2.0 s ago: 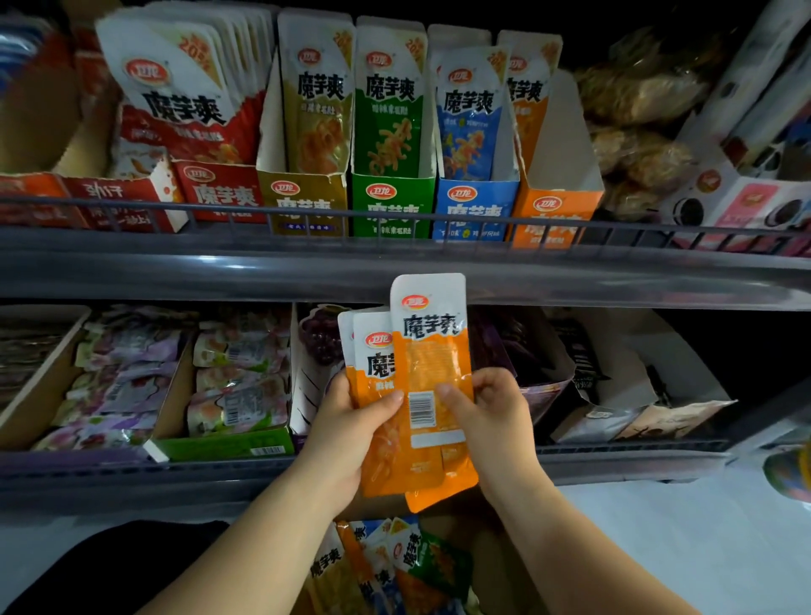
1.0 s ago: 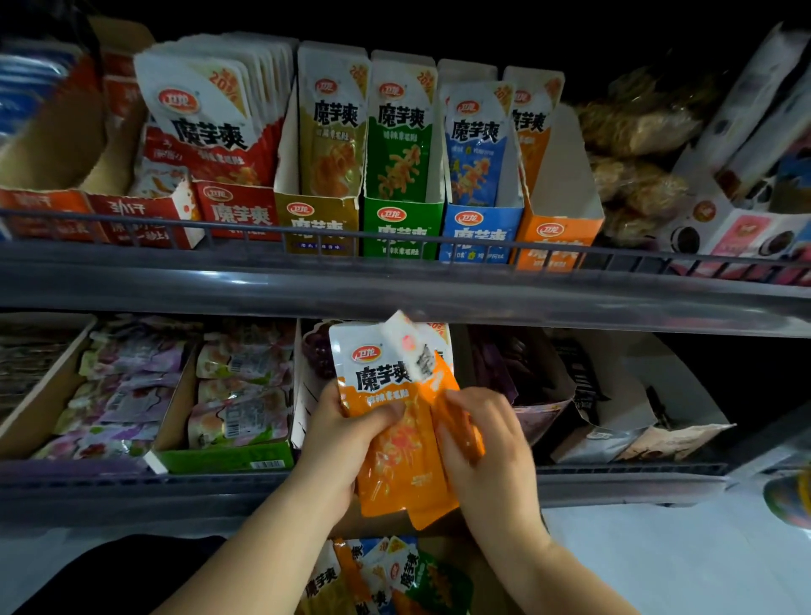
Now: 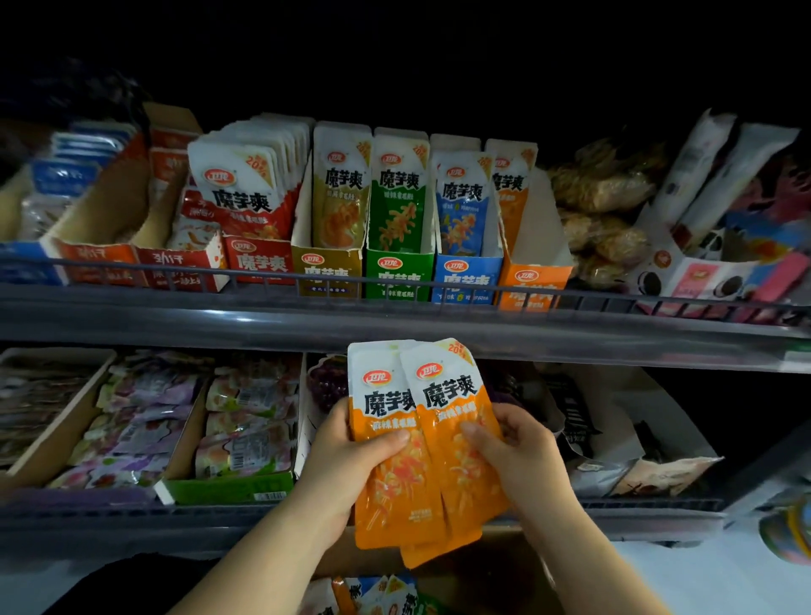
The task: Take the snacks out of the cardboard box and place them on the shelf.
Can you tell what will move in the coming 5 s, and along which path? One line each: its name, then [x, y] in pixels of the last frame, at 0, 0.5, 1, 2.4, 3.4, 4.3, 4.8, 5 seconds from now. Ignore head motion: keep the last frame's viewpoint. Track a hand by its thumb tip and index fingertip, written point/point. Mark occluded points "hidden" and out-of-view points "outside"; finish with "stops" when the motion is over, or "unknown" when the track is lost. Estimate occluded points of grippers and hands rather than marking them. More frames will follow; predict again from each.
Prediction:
orange konjac snack packet: [459, 431] [497, 375] [525, 240] [528, 203] [509, 189] stops
orange konjac snack packet: [390, 444] [362, 372] [342, 335] [385, 330] [382, 329] [409, 380] [429, 370] [432, 374]
left hand: [410, 430]/[389, 396] [384, 358]/[360, 322] [365, 320]/[324, 277] [401, 317]/[369, 283] [402, 319]/[374, 290] [432, 364]/[410, 337] [430, 372]/[414, 334] [431, 371]/[414, 339]
right hand: [462, 416]/[469, 410] [504, 361]/[506, 369] [537, 234]/[543, 226] [546, 178]/[540, 157] [530, 163]/[551, 122] [429, 383]/[465, 368] [439, 370]/[466, 342] [436, 373]/[456, 358]

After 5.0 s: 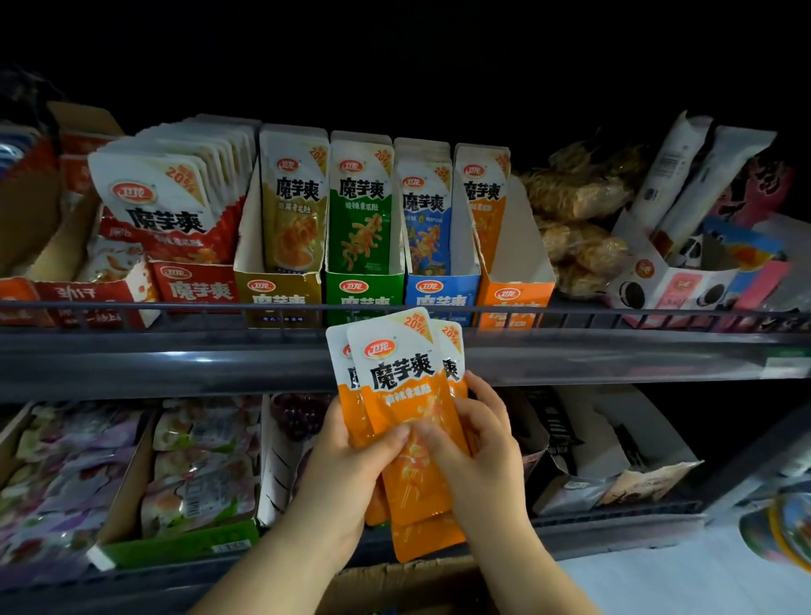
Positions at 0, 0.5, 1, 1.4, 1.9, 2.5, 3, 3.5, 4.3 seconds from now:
orange konjac snack packet: [408, 416] [454, 396] [494, 342] [563, 135] [557, 150] [497, 213] [492, 205] stops
orange konjac snack packet: hidden [392, 439] [380, 422] [370, 406] [361, 395] [367, 390] [375, 394] [375, 396] [424, 392]
left hand: [407, 415]/[385, 379] [406, 416]/[388, 378] [381, 383]/[360, 355] [370, 366]/[348, 345] [363, 357]/[341, 340] [372, 362]/[349, 342] [378, 370]/[357, 346] [380, 370]/[356, 345] [406, 397]/[385, 360]
right hand: [412, 415]/[434, 398] [457, 397]/[478, 378] [529, 296]/[525, 294] [616, 107]/[608, 105] [603, 114]/[613, 104] [512, 172]/[510, 171] [519, 177]/[521, 153] [516, 200]/[512, 173] [424, 368]/[446, 358]

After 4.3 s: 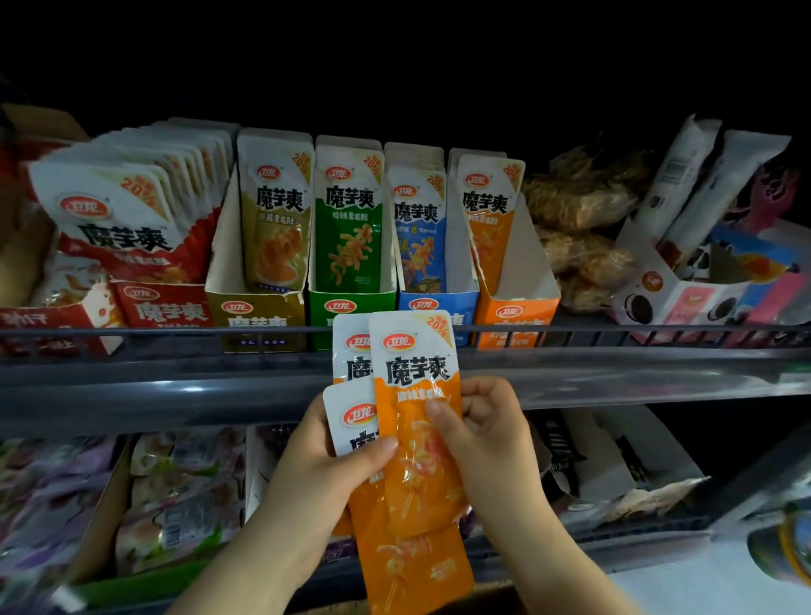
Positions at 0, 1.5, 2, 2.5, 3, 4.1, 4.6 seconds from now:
orange konjac snack packet: [419, 425] [499, 226] [491, 218] stops
orange konjac snack packet: [378, 510] [363, 463] [359, 452] [353, 462] [366, 508] [480, 333] [568, 167]
orange konjac snack packet: [352, 353] [369, 344] [363, 340] [358, 344] [366, 361] [340, 403] [337, 403]
white and orange fish snack packet: hidden [416, 400] [414, 395] [408, 398] [421, 417] [386, 457] [381, 457]
left hand: [399, 430]/[376, 388] [377, 411]/[355, 380] [375, 406]/[351, 378] [369, 412]/[353, 383] [378, 427]/[361, 389] [345, 413]/[341, 388] [344, 409]/[337, 386]
right hand: [418, 395]/[443, 385] [526, 232]/[518, 223] [518, 221]/[508, 216] [539, 226]/[550, 201] [365, 487]/[391, 449] [526, 326]/[534, 330] [595, 197]/[595, 200]

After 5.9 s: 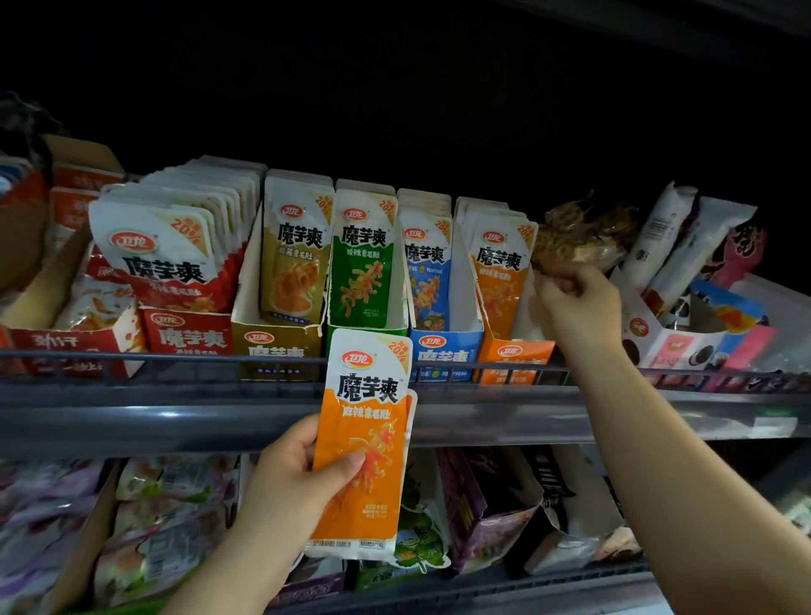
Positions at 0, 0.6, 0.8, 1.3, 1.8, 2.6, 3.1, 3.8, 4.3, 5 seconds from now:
orange konjac snack packet: [361, 435] [409, 480] [419, 479] [527, 356] [561, 246] [501, 284] [495, 283] [495, 283] hidden hidden
white and orange fish snack packet: [403, 472] [361, 590] [361, 592] [370, 499] [349, 482] [348, 478] [278, 464] outside outside outside
left hand: [365, 445]/[362, 421] [411, 495]/[396, 462] [414, 499]/[400, 466] [373, 470]/[375, 450] [353, 459]/[350, 438] [351, 453]/[348, 437] [284, 437]/[277, 416] outside outside outside
right hand: [538, 273]/[539, 258] [429, 456]/[443, 434] [438, 451]/[447, 447] [561, 354]/[567, 360] [594, 243]/[595, 249] [524, 284]/[524, 249] [509, 258]/[510, 220] outside outside outside

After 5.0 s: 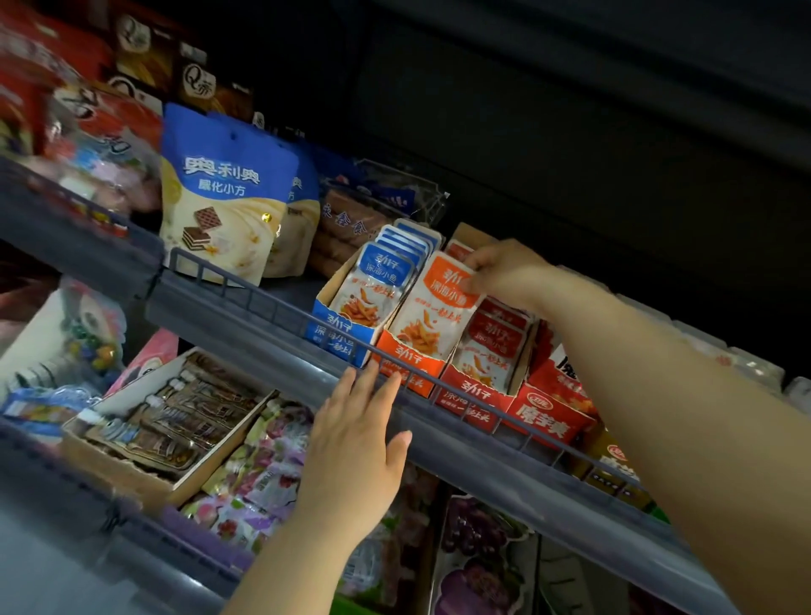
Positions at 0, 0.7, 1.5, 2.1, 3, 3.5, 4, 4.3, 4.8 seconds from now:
white and orange fish snack packet: [433, 312] [427, 327] [426, 334] [430, 327] [437, 308] [435, 306] [435, 306] [448, 296] [448, 296]
left hand: [409, 409]/[391, 339] [419, 430]/[397, 364] [412, 467]/[395, 379] [412, 466]/[392, 374] [411, 466]/[393, 374] [410, 477]/[392, 377] [409, 472]/[391, 382] [429, 457]/[419, 378] outside
right hand: [452, 278]/[445, 271] [417, 324]/[436, 297] [409, 341]/[415, 309] [420, 313]/[412, 295] [436, 280]/[442, 236] [431, 293]/[452, 234] [436, 279]/[454, 220] [467, 310]/[460, 248] outside

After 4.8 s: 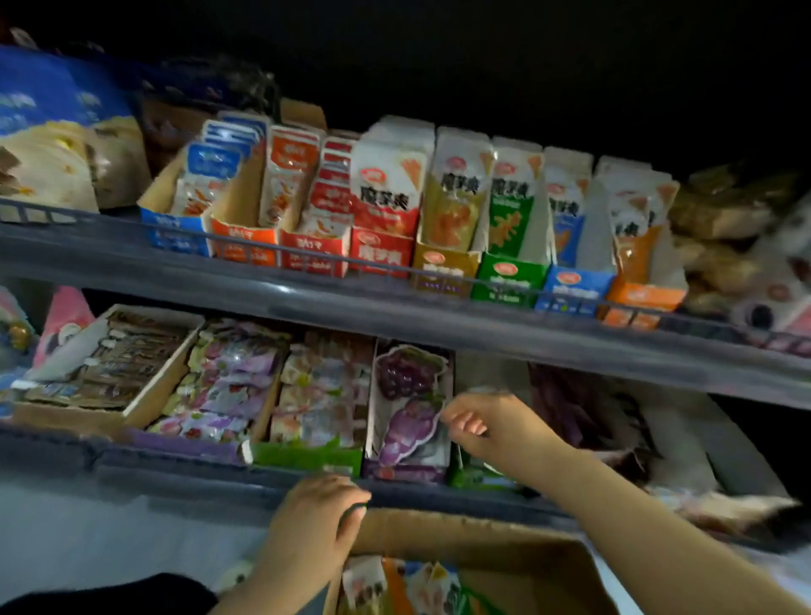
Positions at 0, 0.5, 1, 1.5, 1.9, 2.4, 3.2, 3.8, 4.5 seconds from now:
yellow konjac snack packet: [365, 588] [365, 588] [365, 588] [387, 588] [393, 596] [443, 564] [544, 433] [479, 443] [489, 429]
bunch of blue and orange snack packets: hidden outside outside [403, 603] outside outside [474, 484] [455, 526] [437, 495]
left hand: [371, 536]/[374, 542] [362, 589]/[365, 523] outside/[358, 563] [357, 610]/[356, 564] [359, 612]/[356, 565] [374, 588]/[368, 530] [512, 473]/[497, 477] [469, 472]/[460, 459] [465, 470]/[459, 453]
right hand: [449, 427]/[434, 417] [485, 606]/[479, 599] outside outside/[428, 597] outside/[420, 613] [456, 599]/[454, 586] [522, 471]/[510, 455] [472, 479]/[469, 461] [506, 452]/[494, 464]

